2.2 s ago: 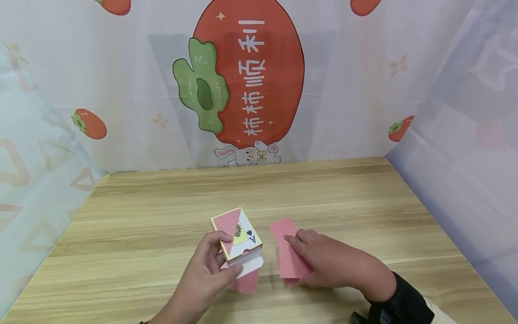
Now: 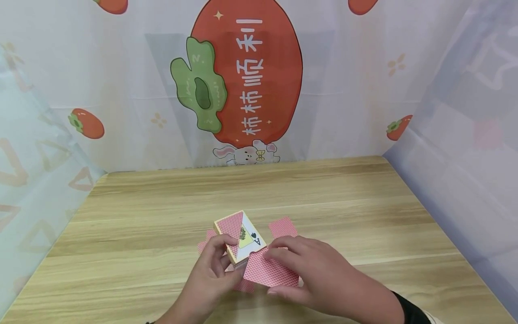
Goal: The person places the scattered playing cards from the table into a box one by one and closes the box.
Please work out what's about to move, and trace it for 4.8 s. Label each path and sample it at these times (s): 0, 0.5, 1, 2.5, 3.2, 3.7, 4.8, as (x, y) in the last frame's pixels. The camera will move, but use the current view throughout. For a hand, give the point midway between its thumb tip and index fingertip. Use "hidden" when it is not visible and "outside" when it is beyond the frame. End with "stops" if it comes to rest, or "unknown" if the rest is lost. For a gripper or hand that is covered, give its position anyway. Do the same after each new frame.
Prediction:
playing card box: (240, 238) (243, 240) (243, 239) (250, 247) (240, 240) stops
red-backed playing card: (284, 232) (284, 232) (284, 232) (284, 232) (284, 232) (284, 232) (268, 274)
red-backed playing card: (244, 284) (244, 284) (244, 284) (244, 284) (244, 284) (244, 284) (229, 300)
left hand: (237, 259) (240, 263) (241, 261) (245, 273) (237, 265) (233, 256) (234, 256)
right hand: (261, 276) (258, 277) (260, 276) (263, 266) (287, 228) (297, 227) (263, 272)

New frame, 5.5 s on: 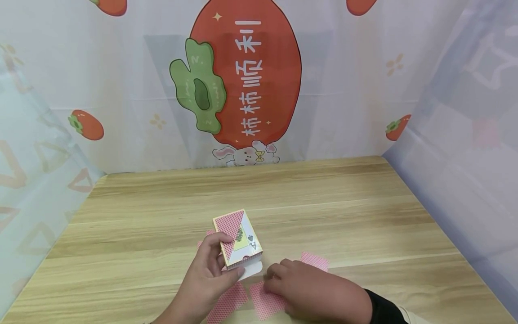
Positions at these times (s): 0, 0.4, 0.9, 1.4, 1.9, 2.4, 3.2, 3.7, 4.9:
red-backed playing card: (269, 300) (272, 307) (270, 311) (265, 315) (266, 320) (280, 301) (277, 274) (275, 267) (265, 269)
right hand: (271, 299) (269, 309) (261, 316) (257, 323) outside (276, 308) (275, 286) (273, 278) (261, 279)

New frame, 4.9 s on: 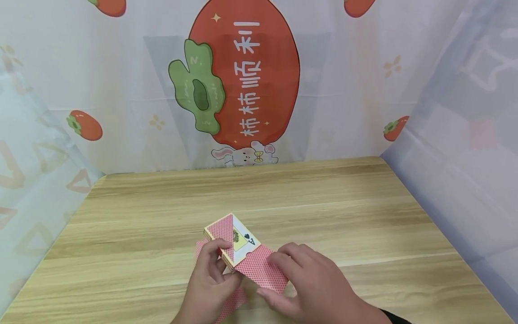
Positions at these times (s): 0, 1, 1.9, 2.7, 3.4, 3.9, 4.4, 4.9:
playing card box: (232, 240) (246, 251) (216, 225) (213, 224) (213, 225) (216, 225) (219, 228) (221, 229)
red-backed playing card: hidden hidden (232, 258) (246, 253) (256, 250) (278, 253) (285, 253) (287, 253)
left hand: (234, 260) (243, 273) (214, 246) (212, 243) (212, 244) (214, 246) (216, 248) (219, 249)
right hand: (259, 279) (259, 267) (266, 250) (211, 275) (247, 274) (276, 264) (282, 253) (285, 253)

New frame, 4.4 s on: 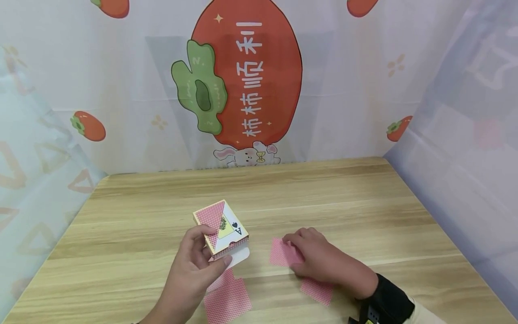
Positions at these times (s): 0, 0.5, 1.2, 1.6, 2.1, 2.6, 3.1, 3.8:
playing card box: (221, 229) (223, 230) (224, 230) (224, 230) (226, 231) (225, 230) (227, 231) (238, 240)
red-backed playing card: (287, 254) (290, 254) (288, 253) (285, 255) (283, 262) (280, 263) (275, 267) (266, 274)
left hand: (218, 248) (221, 249) (221, 250) (221, 250) (223, 250) (223, 248) (225, 250) (236, 259)
right hand: (284, 254) (287, 254) (285, 251) (281, 254) (278, 261) (271, 263) (265, 275) (262, 283)

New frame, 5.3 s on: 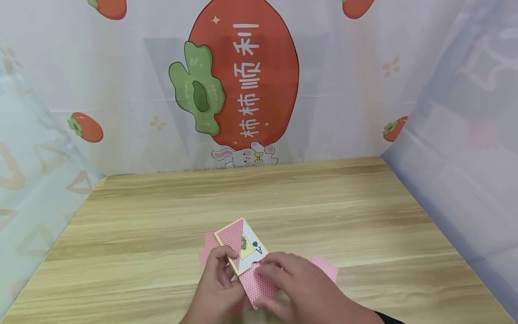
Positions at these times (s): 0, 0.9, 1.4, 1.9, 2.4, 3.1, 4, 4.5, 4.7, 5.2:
playing card box: (241, 246) (251, 252) (215, 222) (197, 211) (191, 209) (187, 209) (190, 210) (194, 212) stops
red-backed playing card: (224, 302) (224, 302) (224, 302) (224, 302) (224, 302) (254, 285) stops
red-backed playing card: (216, 275) (216, 275) (216, 275) (216, 275) (206, 261) (218, 258) (232, 244) (241, 235) (247, 227) (262, 218)
red-backed playing card: (210, 243) (210, 243) (210, 243) (210, 243) (210, 243) (222, 239) (229, 240) stops
left hand: (240, 272) (245, 274) (213, 242) (195, 229) (188, 226) (186, 226) (188, 228) (192, 228) stops
right hand: (253, 288) (261, 266) (276, 248) (250, 230) (209, 267) (227, 261) (239, 249) (249, 239) (255, 231) (268, 218)

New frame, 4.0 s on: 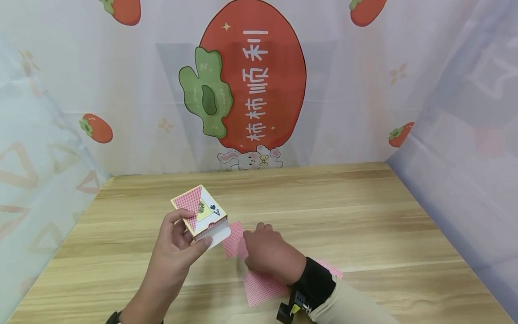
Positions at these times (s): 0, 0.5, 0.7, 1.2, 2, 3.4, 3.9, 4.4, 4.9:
playing card box: (199, 212) (203, 213) (202, 213) (203, 214) (204, 215) (208, 217) (213, 219) (212, 219) (223, 226)
red-backed playing card: (245, 247) (252, 237) (258, 230) (274, 221) (256, 235) (236, 245) (235, 245) (228, 251) hidden
left hand: (197, 229) (200, 230) (201, 230) (201, 230) (203, 230) (209, 233) (213, 237) (213, 237) (223, 245)
right hand: (244, 251) (255, 241) (260, 233) (273, 221) (250, 239) (231, 257) (229, 255) (224, 266) (231, 238)

